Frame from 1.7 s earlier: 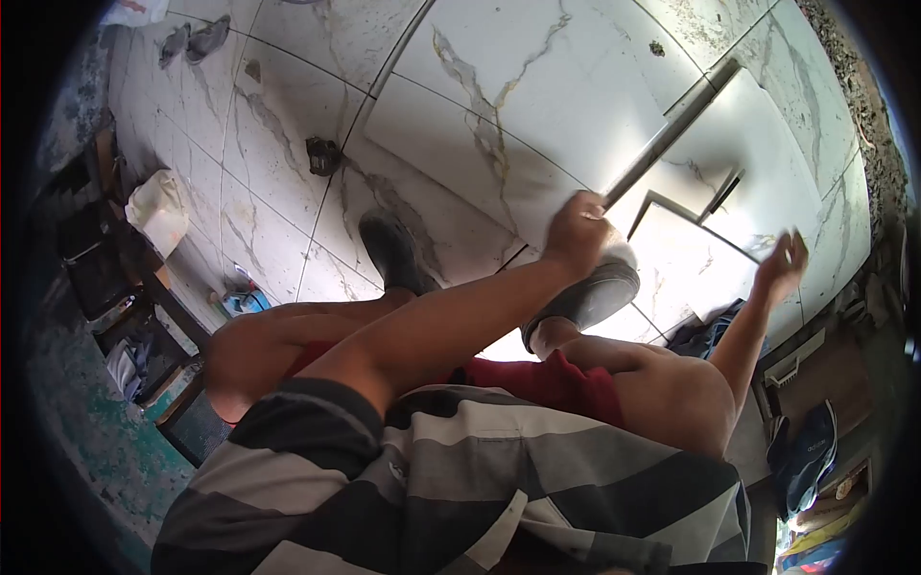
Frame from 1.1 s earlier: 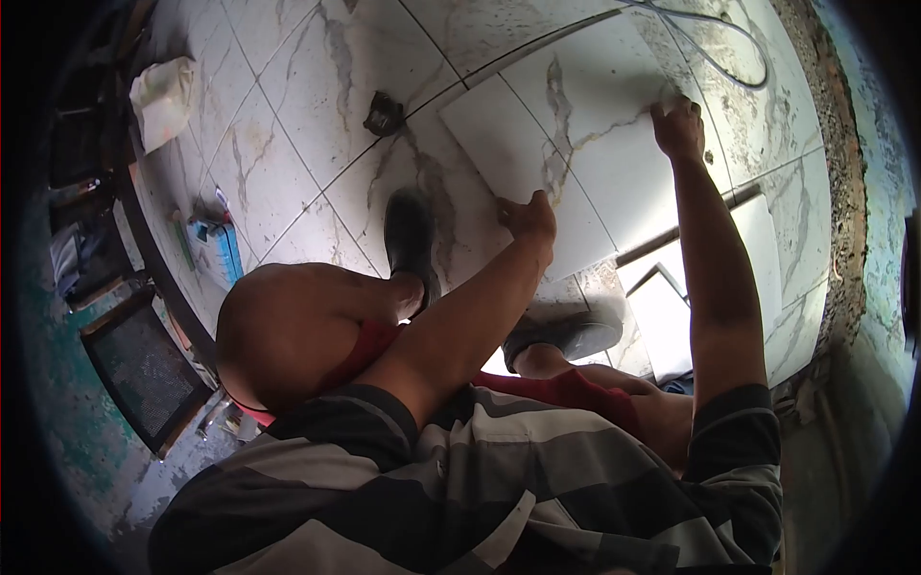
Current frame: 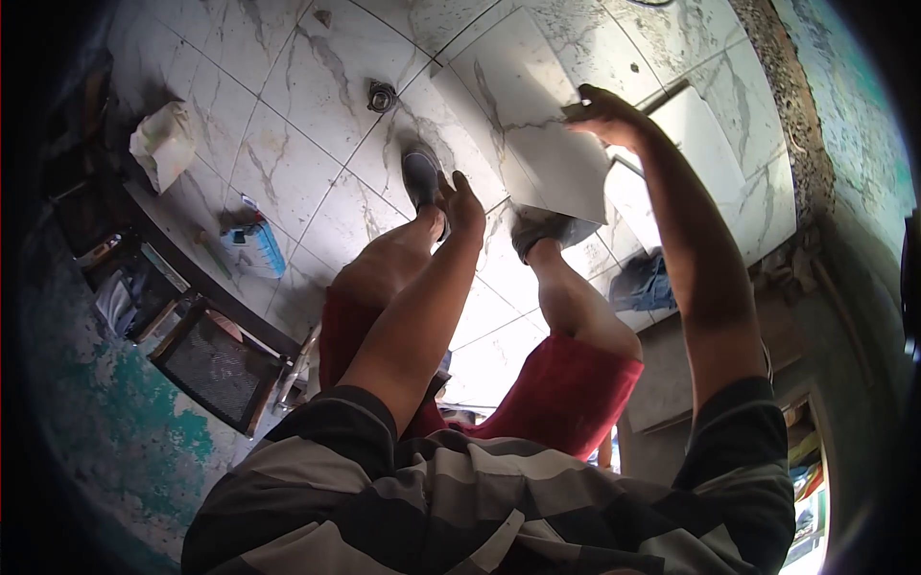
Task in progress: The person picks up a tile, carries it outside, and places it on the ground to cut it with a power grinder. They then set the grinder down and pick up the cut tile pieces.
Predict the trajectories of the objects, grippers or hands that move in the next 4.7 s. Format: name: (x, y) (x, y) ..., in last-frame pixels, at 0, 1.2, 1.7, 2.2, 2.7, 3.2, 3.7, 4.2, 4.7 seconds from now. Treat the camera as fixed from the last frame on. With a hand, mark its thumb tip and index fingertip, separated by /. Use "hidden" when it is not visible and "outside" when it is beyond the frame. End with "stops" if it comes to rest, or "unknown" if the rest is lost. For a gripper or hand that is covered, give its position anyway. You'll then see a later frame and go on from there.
large white marble-pattern tile with marked line: (525, 126) outside (539, 568) (564, 565) (532, 572) (539, 563) (517, 566) outside (516, 551)
left hand: (457, 173)/(437, 171) outside outside/(557, 569) outside/(580, 563) outside/(542, 570) (540, 565)/(538, 558) (522, 567)/(521, 562) outside (512, 554)/(509, 550)
right hand: (567, 128)/(567, 110) outside (467, 535)/(467, 517) (359, 480)/(351, 470) (405, 527)/(404, 522) (418, 497)/(416, 491) (412, 537)/(409, 532) outside (453, 569)/(440, 563)

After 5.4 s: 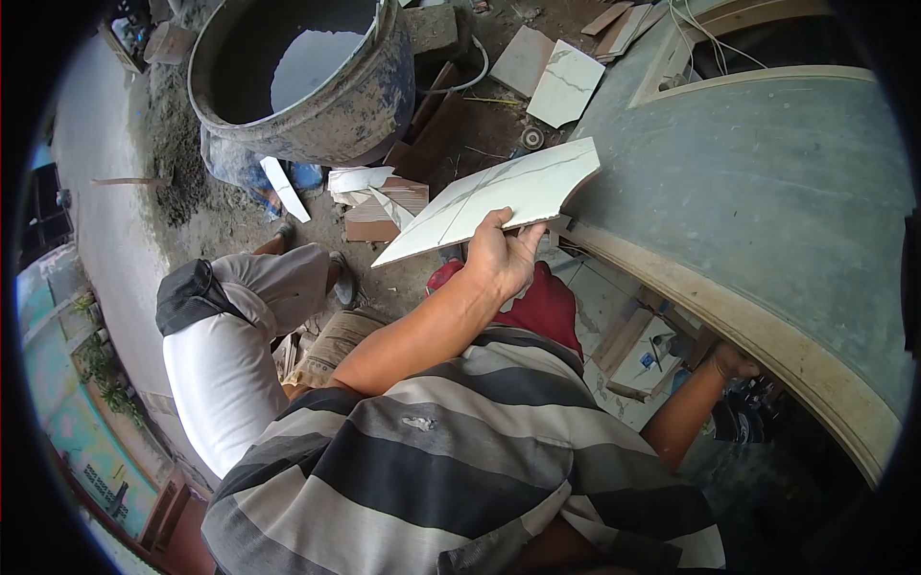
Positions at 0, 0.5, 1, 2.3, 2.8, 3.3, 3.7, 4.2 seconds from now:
large white marble-pattern tile with marked line: (489, 198) (531, 169) (533, 150) outside outside (481, 29) (473, 60) (467, 75)
left hand: (507, 208)/(520, 202) (522, 177)/(545, 169) (529, 158)/(556, 155) outside (506, 9)/(507, 17) (491, 32)/(488, 39) (481, 58)/(471, 69) (479, 74)/(471, 88)
right hand: (761, 374)/(782, 335) (753, 374)/(794, 341) (746, 369)/(784, 331) (582, 164)/(578, 176) (578, 102)/(578, 113) (572, 101)/(587, 111) (567, 91)/(588, 104) (563, 96)/(582, 110)

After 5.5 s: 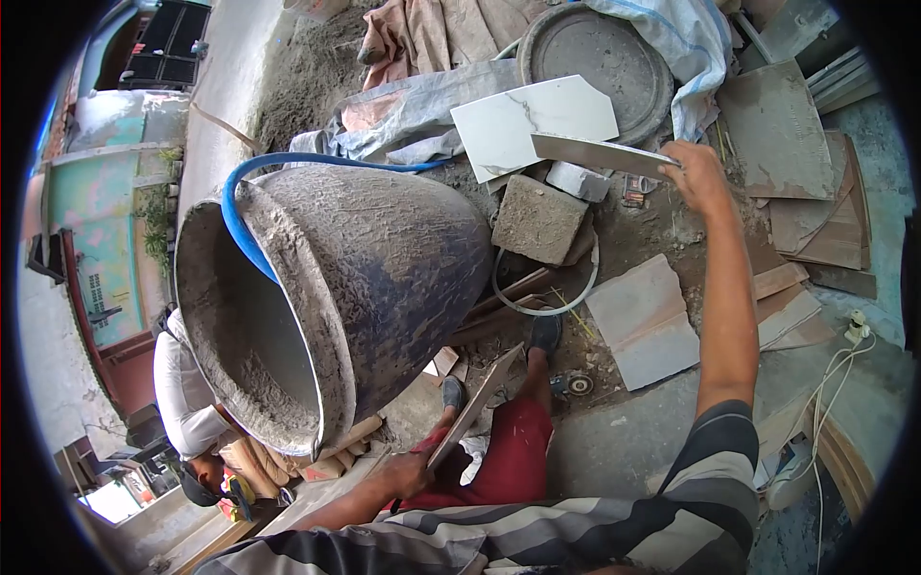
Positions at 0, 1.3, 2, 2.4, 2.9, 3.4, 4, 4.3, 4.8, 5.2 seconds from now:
large white marble-pattern tile with marked line: (478, 402) (472, 387) (503, 365) (563, 357) (570, 394) (573, 425) (611, 431) (642, 372) (639, 344) (635, 333)
narrow white marble-pattern tile piece: (604, 155) (504, 130) (527, 127) stops
left hand: (433, 477)/(433, 448) (443, 464)/(441, 458) (467, 450)/(466, 442) (532, 431)/(522, 425) (539, 421)/(544, 404) (545, 439)/(555, 424) (571, 452)/(580, 437) (614, 398)/(619, 388) (604, 379)/(608, 374) (597, 357)/(594, 360)
right hand: (664, 167)/(664, 155) (529, 88)/(525, 80) (605, 385)/(606, 387) (557, 410)/(550, 411) (537, 477)/(532, 468) (455, 512)/(453, 507) (457, 528)/(461, 525) (441, 527)/(442, 523) (438, 523)/(435, 520) (443, 518)/(439, 515)

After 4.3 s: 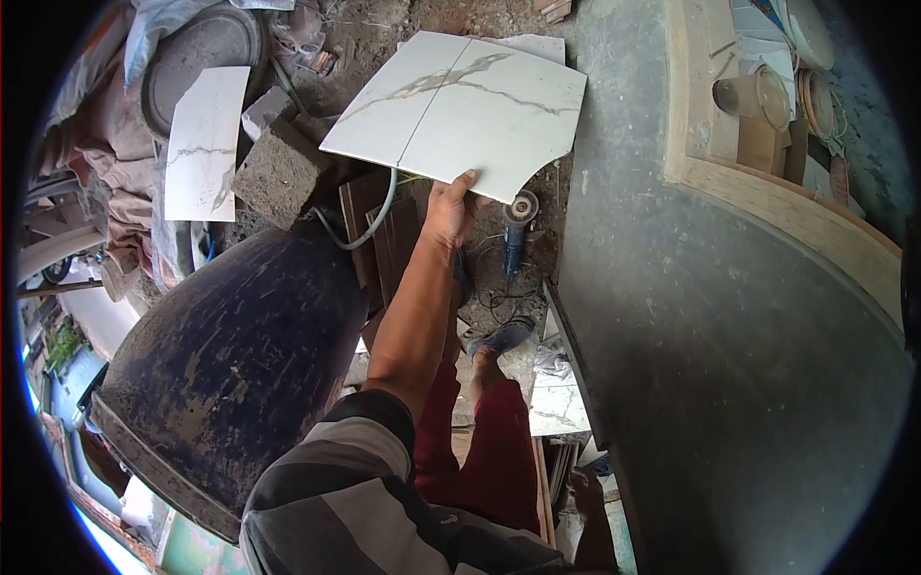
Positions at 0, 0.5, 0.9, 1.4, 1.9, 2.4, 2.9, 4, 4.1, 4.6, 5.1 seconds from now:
large white marble-pattern tile with marked line: (460, 112) (477, 108) (481, 110) (480, 113) (482, 108) (481, 119) (481, 111) stops
left hand: (473, 168)/(475, 155) (495, 171)/(500, 165) (481, 169)/(491, 174) (411, 146)/(395, 132) (415, 153)/(393, 137) (413, 160)/(399, 147) (367, 251)/(341, 239) (412, 336)/(425, 339) (418, 334)/(417, 328) (431, 242)/(429, 229) (439, 169)/(402, 149)
right hand: (571, 477)/(574, 470) (564, 478)/(564, 474) (561, 468)/(561, 467) (542, 205)/(539, 206) (545, 117)/(567, 118) (542, 105)/(558, 104) (487, 223)/(494, 218) (517, 302)/(519, 300) (522, 297)/(527, 296) (509, 262)/(526, 256) (499, 255)/(524, 246)

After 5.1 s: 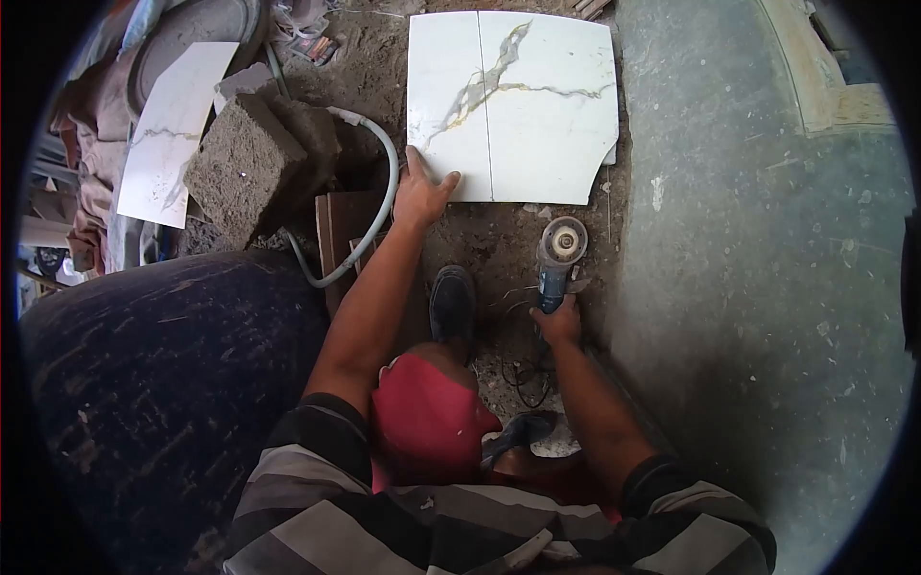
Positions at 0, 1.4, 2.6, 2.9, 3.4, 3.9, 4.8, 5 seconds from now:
blue angle grinder: (557, 267) (550, 262) (622, 287) (609, 257) (598, 255) (655, 272) (643, 164) (557, 97)
left hand: (455, 177)/(406, 150) (445, 416)/(453, 342) (609, 452)/(582, 372) (596, 416)/(555, 357) (602, 421)/(559, 354) (624, 457)/(633, 388) (520, 249)/(558, 177) (433, 105)/(442, 83)
right hand: (533, 312)/(564, 299) (543, 377)/(559, 322) (651, 414)/(618, 348) (636, 324)/(648, 283) (624, 308)/(624, 273) (625, 437)/(652, 359) (619, 256)/(671, 230) (533, 171)/(582, 150)

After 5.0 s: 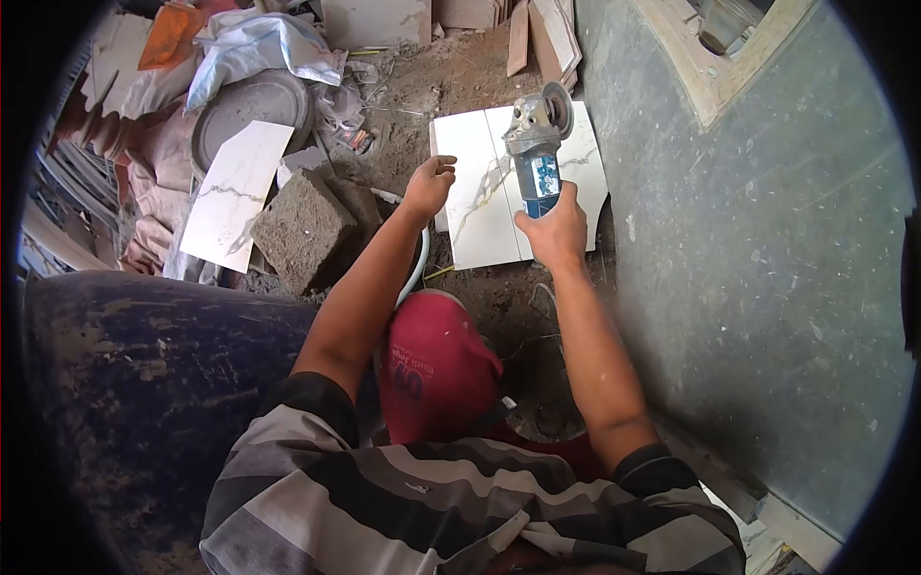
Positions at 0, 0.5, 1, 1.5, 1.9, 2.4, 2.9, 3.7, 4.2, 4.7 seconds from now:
blue angle grinder: (538, 165) (469, 134) (467, 125) stops
left hand: (453, 180)/(458, 165) (460, 198)/(448, 167) (469, 193)/(455, 165) (468, 193)/(456, 162) unknown
right hand: (523, 215)/(556, 196) (469, 170)/(494, 153) (466, 158)/(488, 142) stops

